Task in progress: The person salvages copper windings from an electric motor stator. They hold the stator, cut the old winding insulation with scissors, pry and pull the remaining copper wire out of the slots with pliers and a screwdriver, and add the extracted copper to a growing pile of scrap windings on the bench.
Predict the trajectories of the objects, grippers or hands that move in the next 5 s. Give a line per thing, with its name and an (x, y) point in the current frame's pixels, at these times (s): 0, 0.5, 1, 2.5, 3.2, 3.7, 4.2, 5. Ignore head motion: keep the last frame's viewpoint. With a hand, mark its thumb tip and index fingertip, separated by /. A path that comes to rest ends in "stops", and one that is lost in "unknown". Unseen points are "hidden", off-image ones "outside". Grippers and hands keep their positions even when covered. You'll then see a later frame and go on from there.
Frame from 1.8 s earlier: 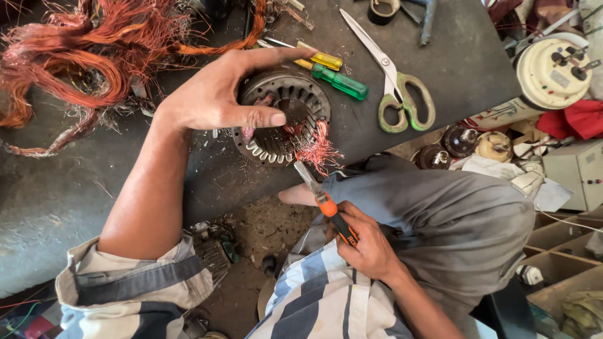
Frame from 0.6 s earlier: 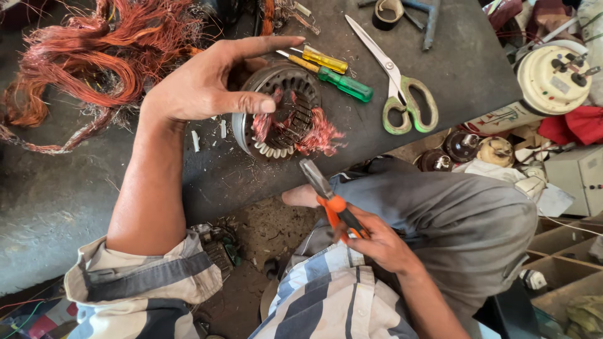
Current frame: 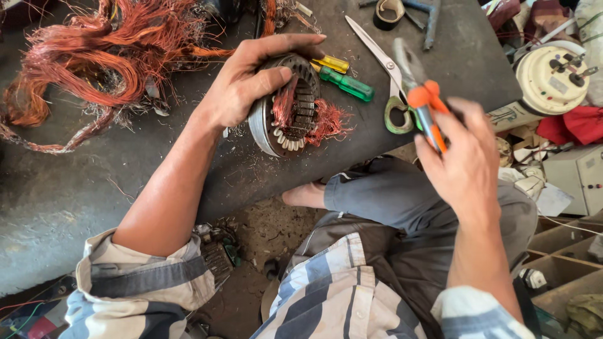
round metal motor stator: (285, 105) (283, 104) (285, 102) (327, 74) (323, 74) (322, 76) (321, 77) (311, 79)
orange-handled pliers: (423, 95) (411, 82) stops
left hand: (289, 80)/(316, 40) (286, 81)/(313, 38) (288, 78)/(308, 25) (315, 79)/(307, 18) (325, 92)/(301, 7) (318, 91)/(303, 9) (297, 92)/(304, 9) (288, 85)/(304, 8)
right hand: (419, 140)/(428, 117) (312, 150)/(310, 125) (316, 141)/(318, 122) (367, 98)/(384, 64) (346, 114)/(349, 108) (347, 112)/(355, 104) (352, 91)/(360, 86) (433, 134)/(442, 94)

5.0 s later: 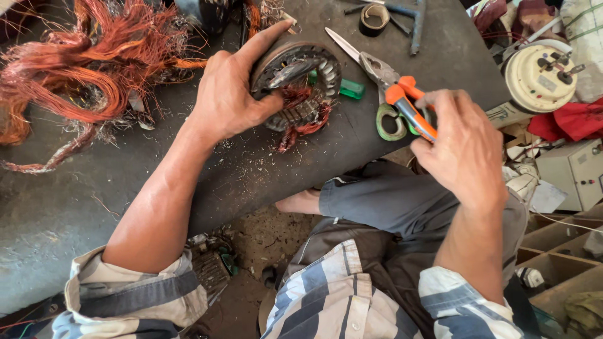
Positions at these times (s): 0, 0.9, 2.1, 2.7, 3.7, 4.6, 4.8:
round metal motor stator: (297, 88) (293, 88) (296, 89) (290, 77) (302, 87) (300, 85) (310, 88)
orange-handled pliers: (400, 90) (388, 107) (371, 138) (371, 113) (371, 114) (358, 106) (362, 108)
green-handled scissors: (381, 83) (381, 83) (385, 103) stops
left hand: (274, 95)/(286, 17) (272, 94)/(286, 21) (276, 97)/(290, 24) (273, 80)/(276, 23) (287, 97)/(289, 27) (287, 92)/(284, 24) (298, 100)/(296, 26)
right hand: (423, 139)/(430, 99) (439, 119)/(419, 104) (400, 177)/(400, 154) (409, 148)/(409, 154) (421, 145)/(408, 130) (407, 135)/(421, 119) (411, 136)/(412, 121)

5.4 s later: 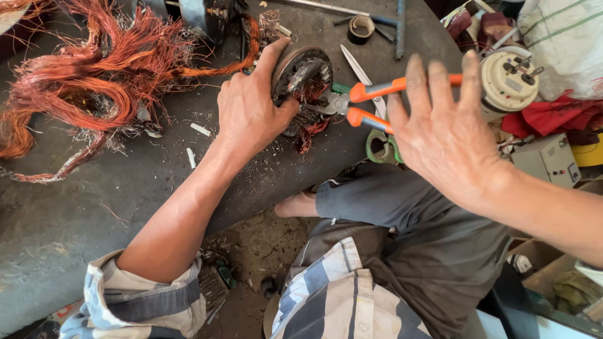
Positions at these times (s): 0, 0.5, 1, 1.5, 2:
orange-handled pliers: (357, 105) (350, 110) (343, 105) (365, 96) (386, 62)
right hand: (407, 123)/(414, 100) (400, 138)/(387, 117) (387, 118)/(395, 106) (427, 128)/(416, 91) (399, 89)/(409, 60)

